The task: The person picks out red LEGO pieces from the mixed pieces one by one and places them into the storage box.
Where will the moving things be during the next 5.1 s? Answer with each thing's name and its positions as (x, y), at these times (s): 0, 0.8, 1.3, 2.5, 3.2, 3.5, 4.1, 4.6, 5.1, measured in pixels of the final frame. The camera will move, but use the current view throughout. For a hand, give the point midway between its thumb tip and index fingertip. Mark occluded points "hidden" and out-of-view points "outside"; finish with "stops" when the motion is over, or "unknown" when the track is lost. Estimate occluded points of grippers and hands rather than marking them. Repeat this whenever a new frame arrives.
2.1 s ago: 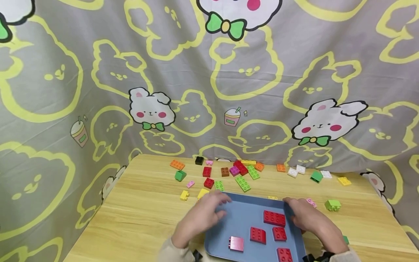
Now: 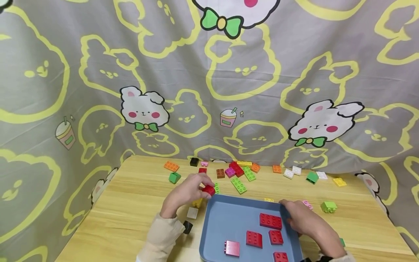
small square red LEGO brick: (209, 191) (221, 231) (221, 235) (216, 239) stops
curved red LEGO brick: (202, 172) (202, 172) (202, 172) (202, 172) (203, 174) (199, 174) (211, 187) (230, 220) (232, 229)
left hand: (213, 195) (220, 240) (221, 245) (205, 176) (204, 179) (201, 179) (215, 191) (234, 225) (235, 235)

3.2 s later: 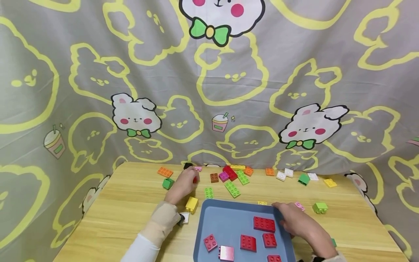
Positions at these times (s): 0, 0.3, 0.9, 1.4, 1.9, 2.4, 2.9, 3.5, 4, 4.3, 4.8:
curved red LEGO brick: (196, 179) (192, 179) (204, 191) (223, 224) (225, 233) stops
left hand: (197, 183) (194, 184) (208, 195) (227, 229) (229, 239) (232, 216) (231, 177) (233, 175) (235, 177) stops

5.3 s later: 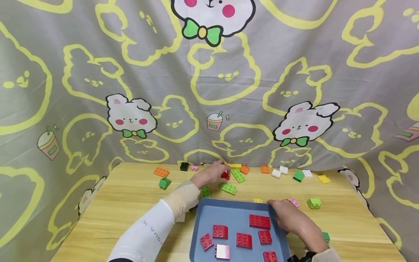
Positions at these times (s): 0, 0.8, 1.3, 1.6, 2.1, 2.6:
long red LEGO brick: (225, 175) (225, 171) (219, 193) (218, 210) (224, 220) (221, 219)
left hand: (229, 180) (230, 175) (223, 198) (222, 214) (226, 219) (222, 219)

